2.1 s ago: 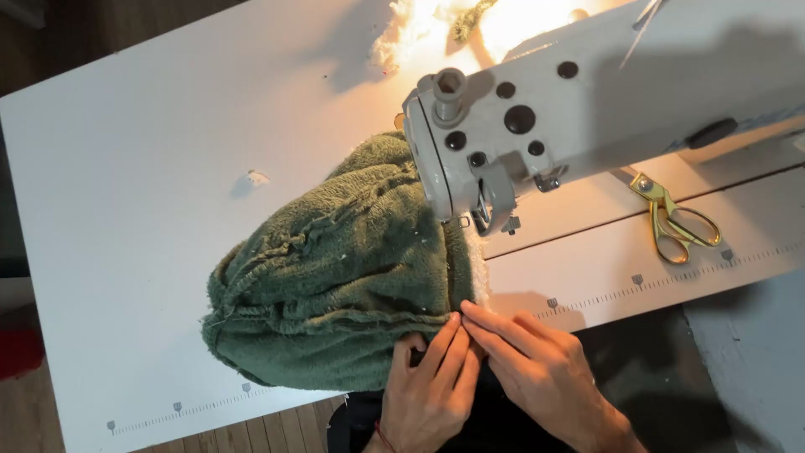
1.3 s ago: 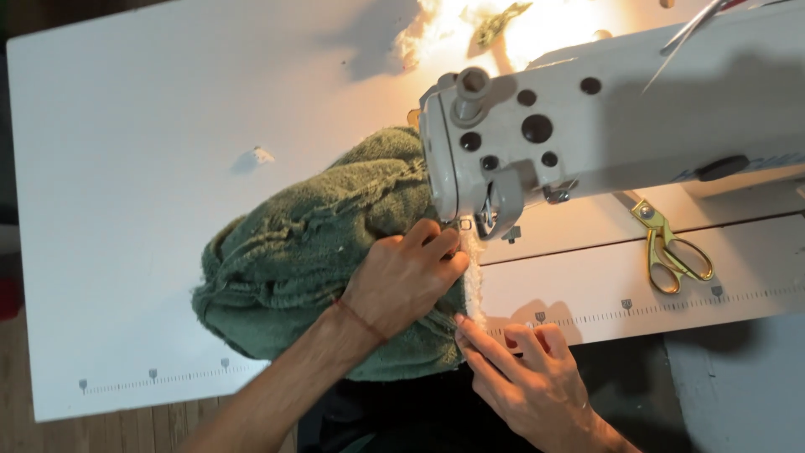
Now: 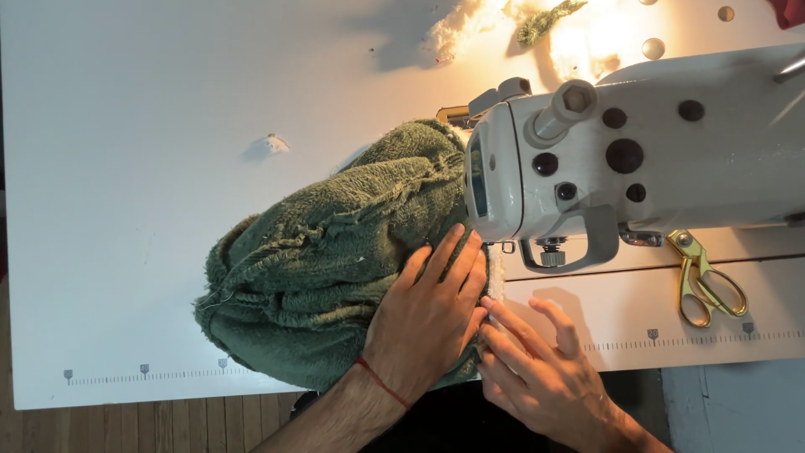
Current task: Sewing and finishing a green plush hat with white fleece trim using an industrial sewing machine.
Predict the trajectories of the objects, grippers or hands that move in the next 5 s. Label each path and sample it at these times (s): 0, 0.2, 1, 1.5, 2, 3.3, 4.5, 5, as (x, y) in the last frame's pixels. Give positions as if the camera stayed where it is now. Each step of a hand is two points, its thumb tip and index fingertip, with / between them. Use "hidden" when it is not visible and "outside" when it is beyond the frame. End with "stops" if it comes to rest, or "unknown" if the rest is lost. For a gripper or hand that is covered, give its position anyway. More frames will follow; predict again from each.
green plush hat with white fleece trim: (346, 258) (351, 260) (354, 255) (356, 252) (354, 243) (343, 238) (368, 277) (357, 270)
left hand: (484, 314)/(476, 254) (474, 305)/(474, 254) (486, 314)/(483, 270) (484, 329)/(481, 288) (491, 317)/(478, 278) (482, 300)/(467, 257) (344, 262)/(321, 194) (412, 408)/(409, 397)
right hand: (487, 375)/(492, 355) (492, 371)/(496, 352) (502, 357)/(498, 342) (508, 339)/(507, 333) (511, 325)/(507, 306) (509, 304)/(510, 285) (452, 337)/(477, 291) (462, 367)/(482, 309)

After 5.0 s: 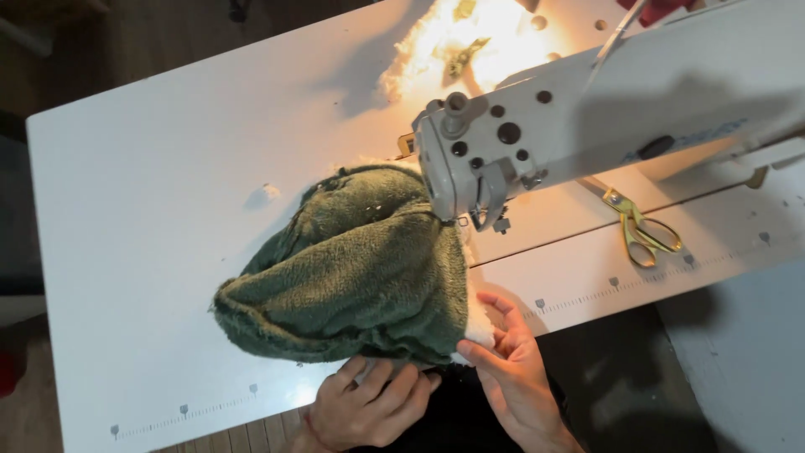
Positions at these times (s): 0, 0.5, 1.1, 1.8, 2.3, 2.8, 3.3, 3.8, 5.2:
green plush hat with white fleece trim: (362, 271) (374, 260) (386, 260) (380, 278) (381, 273) (382, 271) (381, 273) (374, 284) (359, 289)
left hand: (425, 385)/(421, 374) (440, 334)/(427, 330) (443, 338)/(429, 325) (462, 366)/(463, 357) (448, 349)/(444, 337) (443, 350)/(445, 325) (472, 363)/(472, 346) (485, 386)/(487, 365) (453, 287)/(445, 248)
right hand: (466, 344)/(479, 294) (477, 353)/(465, 322) (461, 356)/(456, 329) (491, 350)/(476, 335) (492, 358)/(478, 340) (477, 365)/(473, 345) (480, 360)/(470, 347) (474, 354)/(468, 353) (481, 308)/(468, 268)

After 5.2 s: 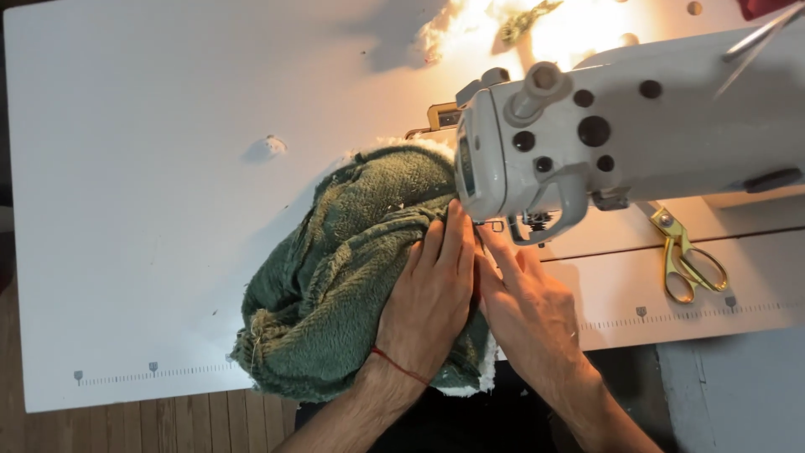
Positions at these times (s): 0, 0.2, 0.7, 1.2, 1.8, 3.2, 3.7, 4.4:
left hand: (464, 274)/(458, 231) (457, 275)/(450, 225) (450, 277)/(454, 230) (454, 275)/(454, 225) (459, 279)/(454, 242) (459, 267)/(455, 208) (457, 262)/(453, 207) (464, 251)/(457, 205)
right hand: (490, 296)/(480, 254) (485, 291)/(479, 252) (481, 285)/(481, 247) (479, 288)/(479, 246) (478, 288)/(481, 248) (474, 270)/(468, 231) (480, 266)/(469, 225) (492, 270)/(495, 248)

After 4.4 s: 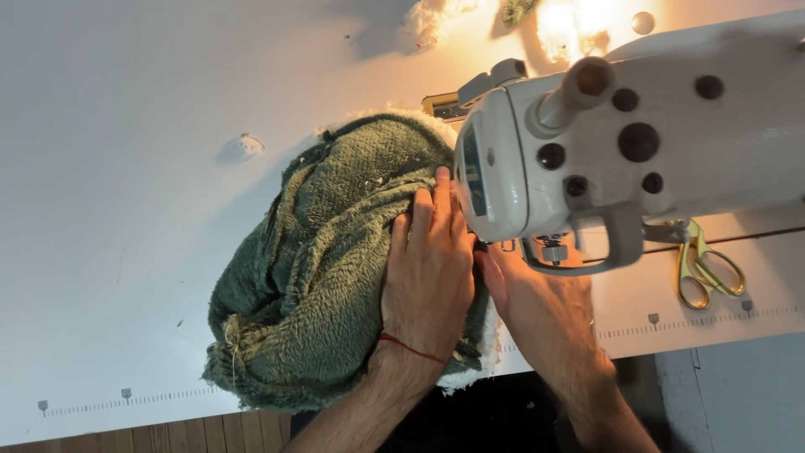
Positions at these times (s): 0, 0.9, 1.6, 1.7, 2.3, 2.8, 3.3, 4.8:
green plush hat with white fleece trim: (337, 262) (350, 260) (348, 325) (356, 325) (355, 307) (347, 302) (358, 301) (334, 270)
left hand: (459, 244)/(452, 195) (294, 357)/(241, 281) (196, 314)/(153, 322) (325, 379)/(338, 368) (446, 354)/(450, 331) (449, 373)/(459, 341) (464, 379)/(463, 348) (454, 287)/(459, 238)
right hand: (488, 264)/(492, 240) (441, 362)/(490, 261) (419, 361)/(450, 299) (437, 363)/(461, 300) (452, 388)/(465, 361) (462, 402)/(469, 382) (491, 379)/(494, 344) (447, 349)/(469, 351)

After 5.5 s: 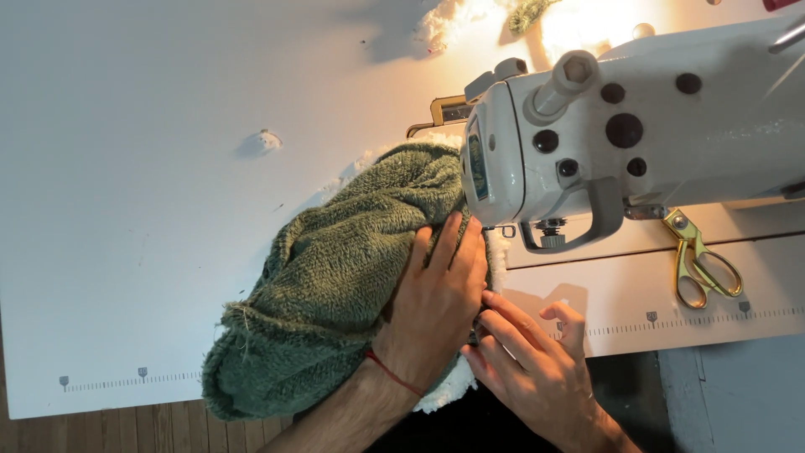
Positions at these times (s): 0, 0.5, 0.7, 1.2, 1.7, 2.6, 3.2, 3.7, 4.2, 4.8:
green plush hat with white fleece trim: (352, 279) (347, 276) (347, 276) (346, 276) (346, 273) (353, 290) (336, 334) (338, 384) (358, 361) (358, 348)
left hand: (472, 284)/(474, 236) (468, 286)/(475, 238) (469, 300)/(471, 247) (459, 309)/(465, 262) (460, 312)/(465, 268) (429, 388)/(417, 326) (272, 448)/(224, 381) (203, 439)/(151, 447) (230, 428)/(176, 442) outside
right hand: (471, 344)/(491, 347) (470, 335)/(489, 336) (476, 332)/(485, 329) (482, 322)/(489, 318) (488, 323)/(487, 297) (481, 321)/(480, 289) (425, 397)/(467, 343) (419, 438)/(447, 348) (427, 419)/(435, 373) (432, 442)/(419, 413)

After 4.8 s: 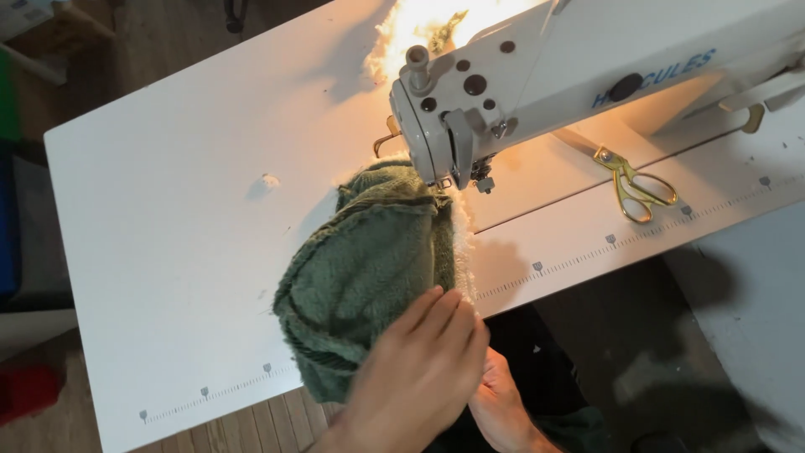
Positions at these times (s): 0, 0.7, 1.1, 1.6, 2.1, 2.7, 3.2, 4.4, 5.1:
green plush hat with white fleece trim: (375, 279) (384, 275) (382, 269) (383, 267) (376, 269) (377, 269) (374, 264) (376, 261) (402, 240)
left hand: (459, 359)/(466, 326) (472, 257)/(481, 249) (464, 255)/(474, 227) (475, 267)/(473, 226) (460, 257)/(466, 223) (455, 257)/(455, 214) (466, 256)/(457, 203) (476, 254)/(447, 192) (482, 273)/(477, 228)
right hand: (449, 370)/(437, 352) (457, 367)/(451, 345) (455, 372)/(448, 351) (508, 337)/(534, 305) (489, 246)/(482, 225) (482, 255)/(473, 213) (479, 251)/(474, 209) (486, 245)/(496, 220) (495, 323)/(519, 295)

